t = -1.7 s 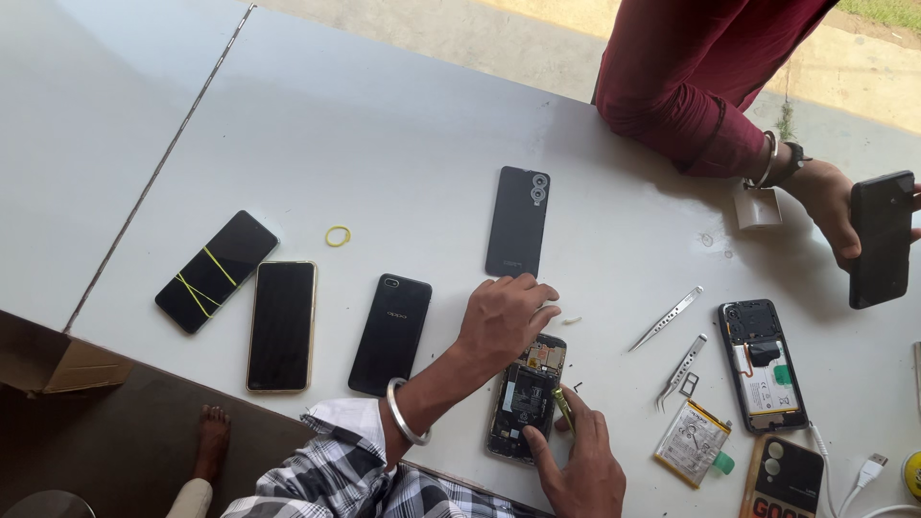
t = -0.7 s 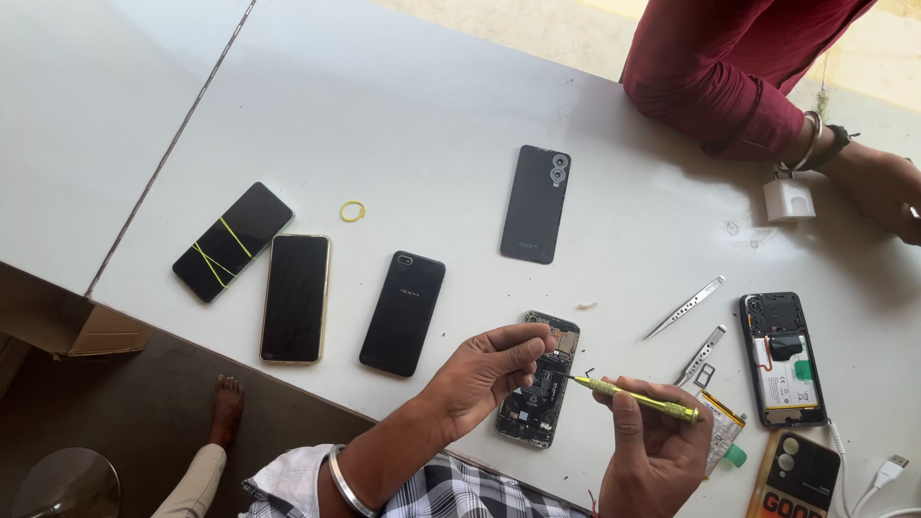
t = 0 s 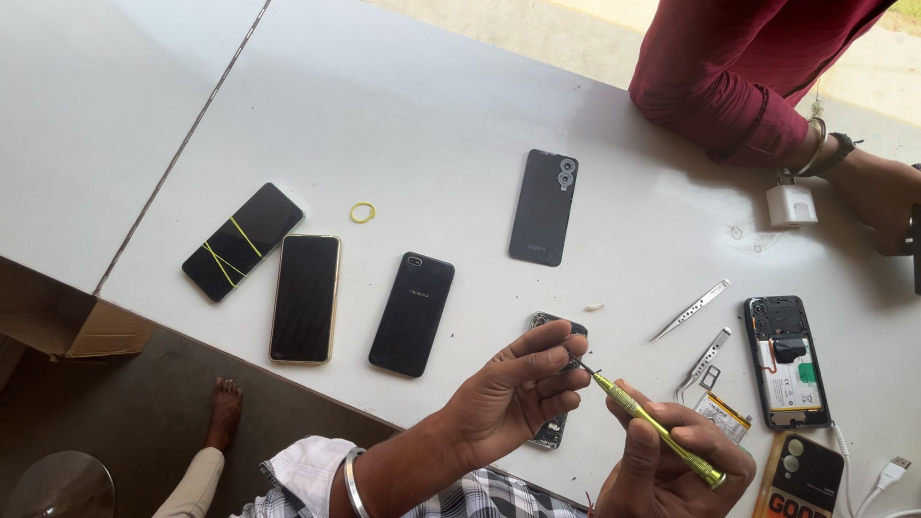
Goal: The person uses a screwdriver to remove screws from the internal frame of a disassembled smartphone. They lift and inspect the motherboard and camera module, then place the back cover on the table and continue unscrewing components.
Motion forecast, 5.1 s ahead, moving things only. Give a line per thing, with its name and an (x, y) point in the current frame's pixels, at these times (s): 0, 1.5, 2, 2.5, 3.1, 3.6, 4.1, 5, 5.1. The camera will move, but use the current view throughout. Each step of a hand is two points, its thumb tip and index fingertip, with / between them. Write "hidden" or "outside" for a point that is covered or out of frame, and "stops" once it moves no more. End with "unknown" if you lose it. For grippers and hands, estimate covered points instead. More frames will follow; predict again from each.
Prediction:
yellow-green screwdriver: (655, 427) (644, 413) (662, 375) (637, 351) (626, 345) (627, 345) (636, 347) stops
left hand: (556, 349)/(565, 329) (572, 359)/(585, 332) (561, 372)/(564, 331) (570, 374)/(566, 338) (570, 375)/(567, 337) (570, 374)/(567, 338) stops
right hand: (649, 416)/(687, 427) (643, 409)/(674, 419) (656, 368)/(700, 358) (628, 348)/(666, 333) (613, 347)/(644, 323) (614, 347)/(647, 323) (624, 346)/(663, 325) stops

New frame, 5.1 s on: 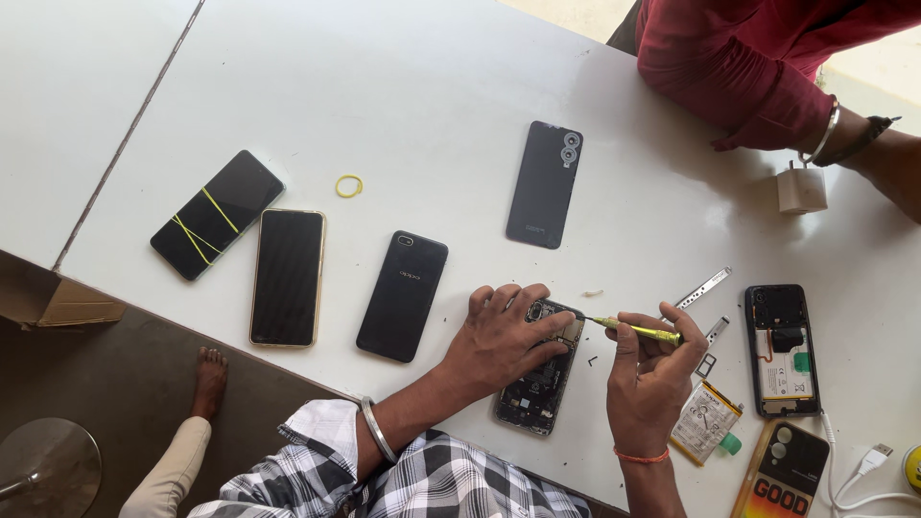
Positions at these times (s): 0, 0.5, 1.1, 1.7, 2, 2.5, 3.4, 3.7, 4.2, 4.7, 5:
yellow-green screwdriver: (636, 331) (617, 320) (592, 292) (591, 288) hidden hidden (630, 293) (679, 350) (628, 407) (664, 417) (682, 429)
left hand: (562, 355)/(568, 322) (560, 353)/(556, 317) (555, 335)/(551, 307) (558, 331)/(554, 302) (559, 334)/(555, 304) (558, 337)/(556, 308) (574, 344)/(566, 321) (583, 330)/(579, 325) (602, 358)/(606, 356) (562, 370)/(566, 345) (557, 366)/(567, 347)
right hand: (623, 327)/(664, 310) (592, 321)/(615, 308) (585, 303)/(612, 293) (589, 298)/(613, 288) (586, 294)/(605, 286) (612, 312)/(595, 292) (636, 296)/(657, 292) (699, 377)/(678, 371) (630, 422)/(621, 406) (677, 429)/(673, 412) (697, 437)/(695, 416)

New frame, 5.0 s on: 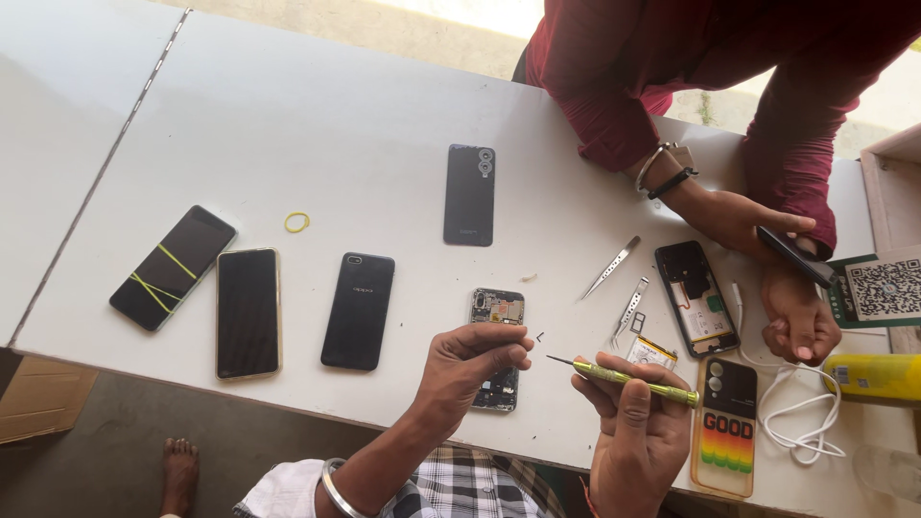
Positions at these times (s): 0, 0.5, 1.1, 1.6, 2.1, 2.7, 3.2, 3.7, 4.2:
yellow-green screwdriver: (629, 380) (635, 397) (635, 408) (630, 396) (617, 397) (624, 385) (620, 384) (593, 324) (592, 289)
left hand: (514, 350)/(520, 333) (526, 366)/(532, 360) (522, 360)/(539, 349) (527, 361)/(546, 356) (526, 359)/(541, 350) (534, 372)/(549, 358) (541, 379)/(525, 313) (511, 343)/(497, 302) (513, 350)/(501, 299)
right hand: (641, 382)/(637, 366) (649, 400)/(649, 384) (636, 411)/(645, 389) (632, 393)/(639, 378) (610, 392)/(621, 380) (631, 385)/(632, 372) (631, 383)/(627, 371) (592, 321)/(597, 313) (577, 286)/(568, 279)

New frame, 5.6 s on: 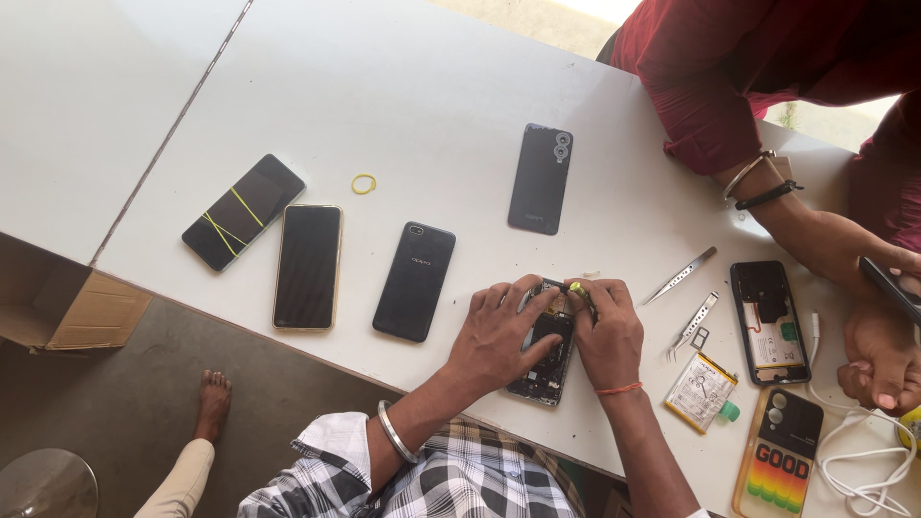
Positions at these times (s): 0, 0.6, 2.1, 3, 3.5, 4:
yellow-green screwdriver: (580, 294) (633, 281) (603, 289) (584, 268) (603, 278) (602, 270)
left hand: (555, 343)/(551, 290) (556, 341)/(556, 288) (556, 343)/(554, 290) (574, 312)/(566, 264) (584, 301)/(586, 283) (585, 288)/(586, 275)
right hand: (575, 294)/(572, 281) (600, 285)/(611, 254) (598, 291)/(630, 276) (566, 269)/(592, 275) (571, 287)/(606, 284) (578, 281)/(606, 273)

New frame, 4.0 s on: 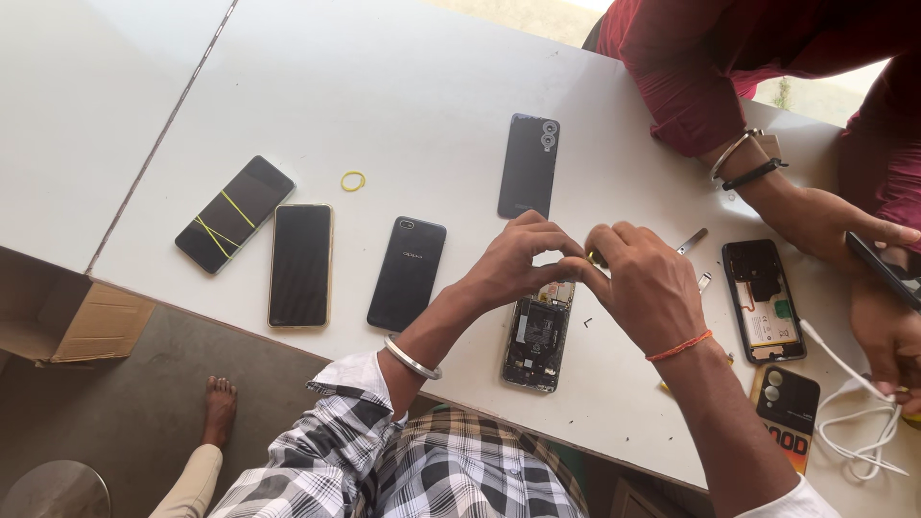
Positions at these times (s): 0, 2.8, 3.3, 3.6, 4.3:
yellow-green screwdriver: (594, 256) (635, 285) (567, 306) (551, 303) (579, 347)
left hand: (579, 275)/(580, 263) outside/(701, 512) (535, 334)/(529, 294) (532, 333)/(529, 293) (534, 297)/(524, 269)
right hand: (571, 269)/(598, 259) (617, 283)/(635, 266) (567, 319)/(561, 286) (560, 322)/(559, 289) (532, 372)/(579, 333)

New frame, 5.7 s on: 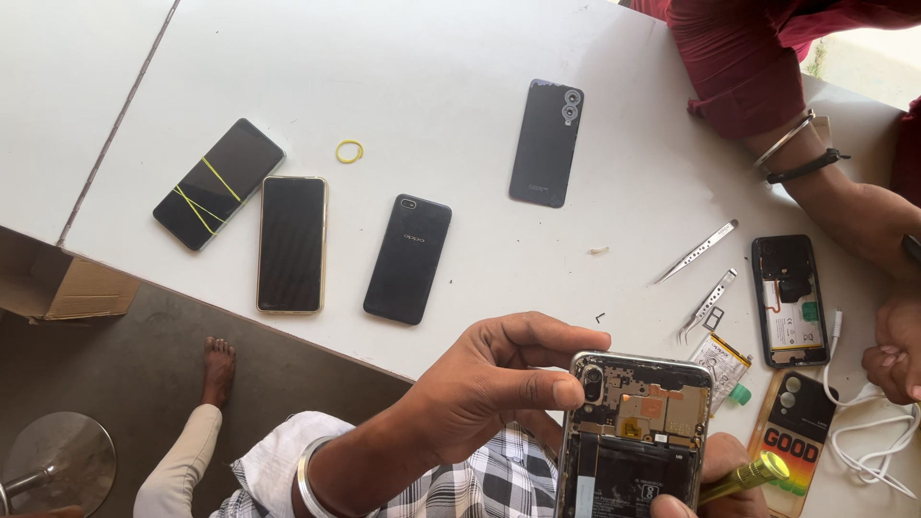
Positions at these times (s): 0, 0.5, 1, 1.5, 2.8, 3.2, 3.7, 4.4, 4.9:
yellow-green screwdriver: (737, 482) (686, 428) (589, 323) (655, 338) stops
opened smartphone with exposed motherboard and black battery: (633, 458) (597, 413) (548, 303) stops
phone back cover, dark with Joker print on one side: (547, 142) (547, 142) (547, 142) (547, 142) (547, 142) (547, 142) (553, 138) (693, 328) (624, 246)
left hand: (567, 378)/(600, 348) (588, 372)/(586, 292) (497, 274)/(474, 212) (447, 263)/(391, 197) (455, 256)/(405, 195) (468, 276)/(434, 220) (488, 310)/(466, 261) (365, 240)/(292, 204) (529, 321)/(510, 270)
right hand: (674, 492)/(690, 480) (626, 420)/(637, 412) (566, 310)/(583, 296) (619, 349)/(649, 320) (723, 428)/(809, 440) (669, 328)/(697, 312) (520, 173)/(561, 149) (697, 356)/(703, 339) (540, 327)/(604, 289)

